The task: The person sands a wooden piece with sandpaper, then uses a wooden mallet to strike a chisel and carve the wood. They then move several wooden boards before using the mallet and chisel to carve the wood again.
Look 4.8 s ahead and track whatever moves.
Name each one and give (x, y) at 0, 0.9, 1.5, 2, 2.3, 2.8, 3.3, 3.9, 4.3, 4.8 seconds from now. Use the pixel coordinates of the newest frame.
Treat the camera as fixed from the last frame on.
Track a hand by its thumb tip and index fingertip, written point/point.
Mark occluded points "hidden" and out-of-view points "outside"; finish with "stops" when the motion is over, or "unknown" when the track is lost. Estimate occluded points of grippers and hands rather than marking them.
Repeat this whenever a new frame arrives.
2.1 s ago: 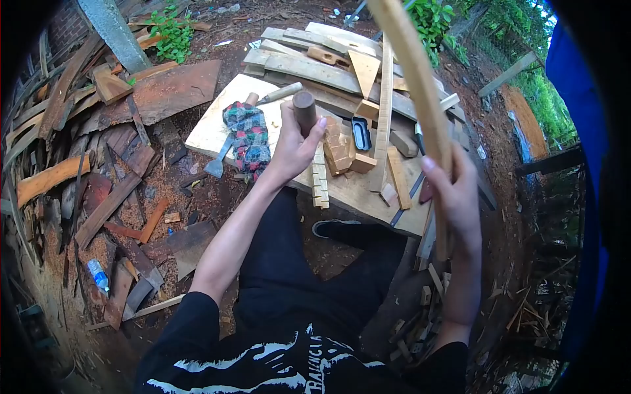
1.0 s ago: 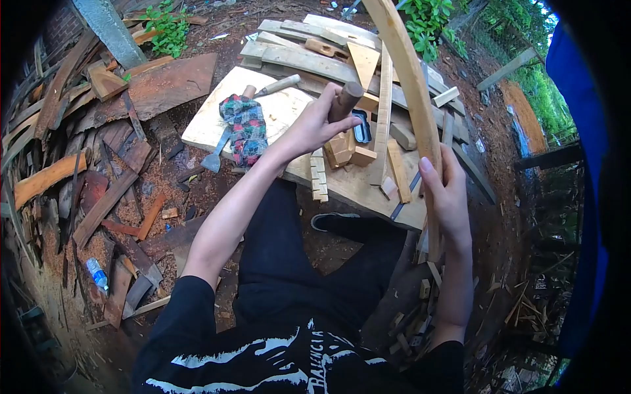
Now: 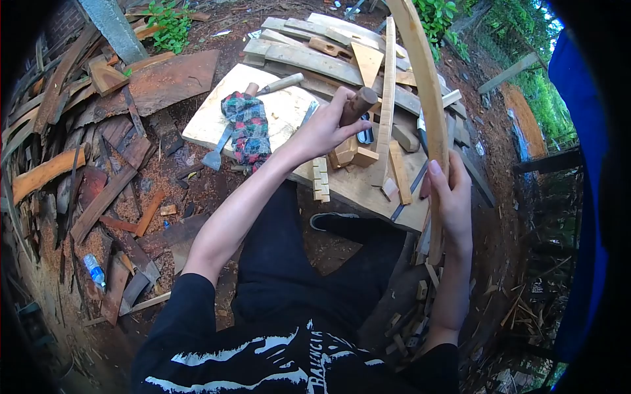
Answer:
chisel with dark round wooden handle: (356, 108) (357, 106) (360, 109) (352, 118) (329, 107) (342, 107) (338, 106) (342, 105) (350, 108) (343, 101)
thick wooden stick mallet: (434, 128) (430, 128) (425, 128) (487, 129) (479, 130) (451, 133) (450, 134) (403, 135) (471, 142) (450, 148)
left hand: (368, 124)/(354, 104) (372, 123)/(356, 103) (373, 124)/(358, 105) (363, 132)/(351, 112) (347, 116)/(331, 101) (362, 113)/(348, 104) (362, 111)/(349, 104) (365, 110)/(354, 102) (364, 114)/(353, 104) (367, 104)/(358, 97)
right hand: (430, 163)/(427, 153) (424, 163)/(423, 156) (422, 162)/(420, 155) (473, 154)/(465, 142) (460, 161)/(455, 147) (441, 161)/(435, 151) (438, 161)/(433, 154) (419, 176)/(435, 162) (434, 163)/(450, 149) (434, 175)/(439, 166)

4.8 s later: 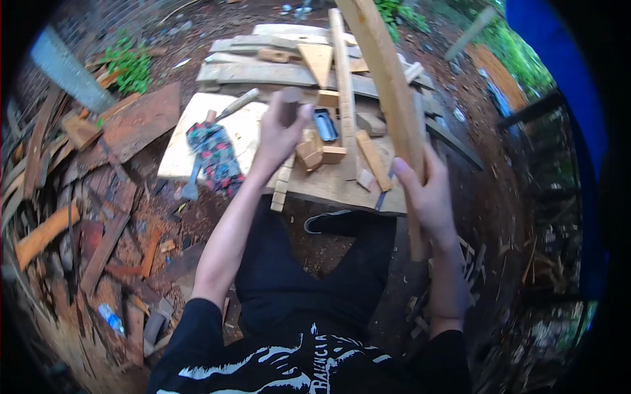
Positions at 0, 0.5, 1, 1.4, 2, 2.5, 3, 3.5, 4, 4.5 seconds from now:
chisel with dark round wooden handle: (288, 109) (172, 208) (192, 225) (194, 214) (194, 197) (196, 201) (193, 223) (211, 222) (275, 203) (277, 169)
thick wooden stick mallet: (402, 128) (428, 235) (431, 243) (435, 225) (433, 203) (430, 193) (407, 121) (405, 131) stops
small gray-brown wooden block: (371, 123) (371, 123) (371, 123) (371, 123) (371, 123) (371, 123) (371, 123) (369, 114) (390, 140) (364, 179)
left hand: (311, 106)/(302, 101) (143, 174)/(150, 179) (196, 207)/(195, 209) (201, 195)/(203, 198) (206, 187)/(204, 189) (207, 190)/(206, 192) (207, 213)/(205, 216) (225, 211)/(220, 214) (299, 197)/(290, 175) (290, 166)/(276, 159)
right hand: (390, 161)/(397, 149) (437, 226)/(424, 227) (442, 230)/(429, 235) (444, 212)/(431, 218) (440, 188)/(432, 197) (430, 183)/(424, 191) (402, 127)/(419, 130) (364, 119)/(386, 117) (410, 150)/(402, 142) (385, 162)/(379, 154)

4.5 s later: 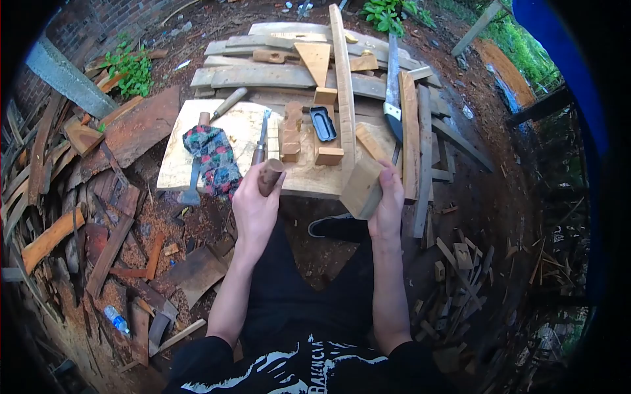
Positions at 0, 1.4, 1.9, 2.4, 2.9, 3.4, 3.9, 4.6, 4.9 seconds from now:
chisel with dark round wooden handle: (268, 179) (234, 140) (247, 137) (276, 139) (267, 145) (243, 153) (255, 152) (262, 124) (272, 119)
small gray-brown wooden block: (362, 188) (299, 175) (300, 176) (304, 179) (301, 176) stops
left hand: (282, 176)/(267, 168) (266, 136)/(256, 130) (278, 131)/(269, 133) (301, 134)/(290, 132) (286, 136)/(280, 143) (265, 139)/(259, 150) (276, 140)/(272, 151) (291, 119)/(284, 132) (301, 120)/(292, 128)
right hand: (385, 170)/(379, 160) (298, 188)/(298, 166) (300, 188)/(298, 167) (301, 188)/(298, 168) (301, 190)/(298, 169) (300, 188)/(299, 166) (299, 187)/(298, 166) (303, 188)/(298, 165) (305, 189)/(297, 167)

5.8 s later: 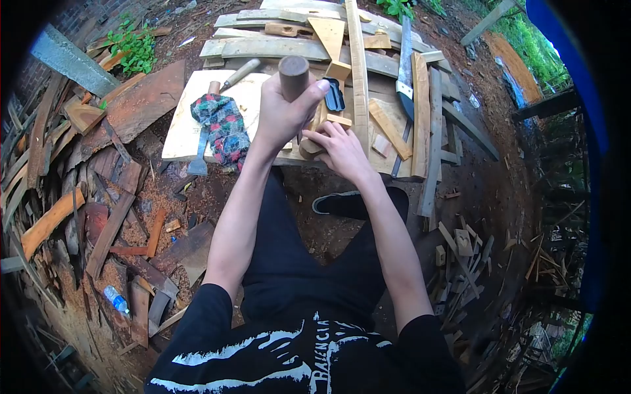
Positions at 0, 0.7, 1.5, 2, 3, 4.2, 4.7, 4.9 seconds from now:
chisel with dark round wooden handle: (294, 81) (305, 84) (306, 84) (306, 86) (303, 90) (321, 80) (292, 81) (296, 80)
thick wooden stick mallet: (421, 114) (421, 114) (422, 110) (432, 107) (369, 102) (452, 96) (361, 162) (389, 189)
left hand: (327, 85)/(317, 94) (334, 88)/(325, 93) (332, 86)/(322, 94) (330, 88)/(323, 84) (328, 82)/(322, 85) (345, 85)/(337, 89) (322, 78)/(313, 94) (325, 79)/(316, 95)
right hand: (320, 158)/(306, 134) (321, 157)/(308, 130) (410, 131)/(431, 122) (423, 113)/(429, 118) (401, 167)/(419, 146) (435, 104)/(430, 105) (341, 185)/(342, 183) (371, 183)/(372, 184)

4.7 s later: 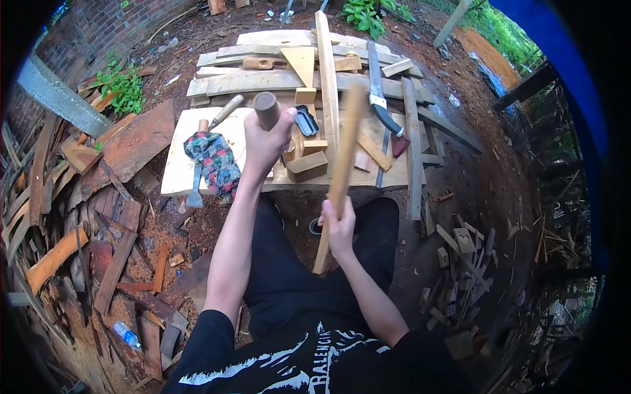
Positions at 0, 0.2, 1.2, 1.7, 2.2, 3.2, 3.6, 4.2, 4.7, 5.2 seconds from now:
chisel with dark round wooden handle: (268, 114) (271, 113) (236, 121) (228, 138) (242, 136) (309, 193) (322, 174) (322, 172) (329, 143) (360, 91)
thick wooden stick mallet: (341, 177) (372, 198) (353, 174) (377, 138) (338, 144) (375, 138) (391, 159) (390, 160) (381, 193) (378, 207)
small gray-brown wooden block: (308, 166) (308, 166) (308, 166) (308, 166) (308, 166) (337, 157) (340, 138) (349, 135) (372, 150) (372, 150)
long pale wooden slat: (328, 87) (328, 87) (328, 87) (344, 77) (369, 80) stops
left hand: (293, 108)/(287, 123) (296, 108)/(289, 124) (261, 101)/(257, 114) (259, 124)/(253, 140) (267, 123)/(264, 137) (339, 185)/(327, 176) (348, 157)/(331, 155) (345, 156)/(327, 156) (347, 144)/(332, 145) (386, 91)/(371, 100)
right hand: (326, 201)/(328, 200) (355, 195)/(356, 196) (335, 178)/(335, 174) (364, 144)/(372, 143) (323, 170)/(335, 157) (355, 151)/(368, 149) (368, 169)/(377, 166) (364, 176)/(371, 171) (361, 201)/(368, 193) (361, 210)/(357, 206)

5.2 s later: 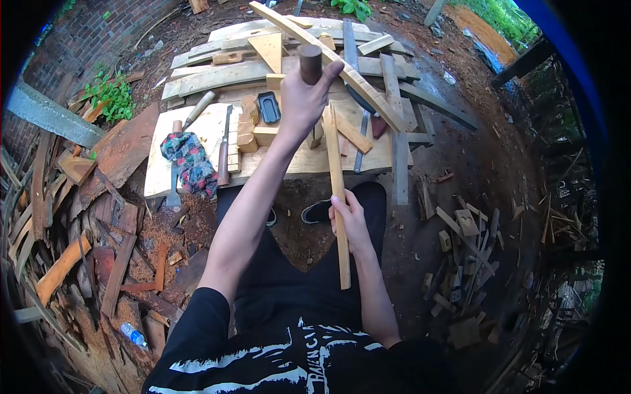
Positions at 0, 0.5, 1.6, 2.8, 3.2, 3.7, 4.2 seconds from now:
chisel with dark round wooden handle: (311, 69) (334, 76) (335, 79) (317, 76) (321, 77) (327, 78) (332, 105)
thick wooden stick mallet: (338, 195) (337, 198) (480, 121) (457, 104) (454, 106) (456, 107) (377, 118)
left hand: (338, 65)/(326, 78) (360, 80)/(342, 75) (354, 81)/(338, 76) (338, 75)/(325, 71) (342, 77)/(328, 76) (347, 79)/(332, 75) (352, 101)/(342, 91)
right hand: (333, 197)/(331, 193) (330, 199)/(329, 194) (457, 111)/(469, 104) (432, 101)/(442, 85) (430, 109)/(439, 90) (433, 106)/(444, 88) (383, 154)/(404, 145)

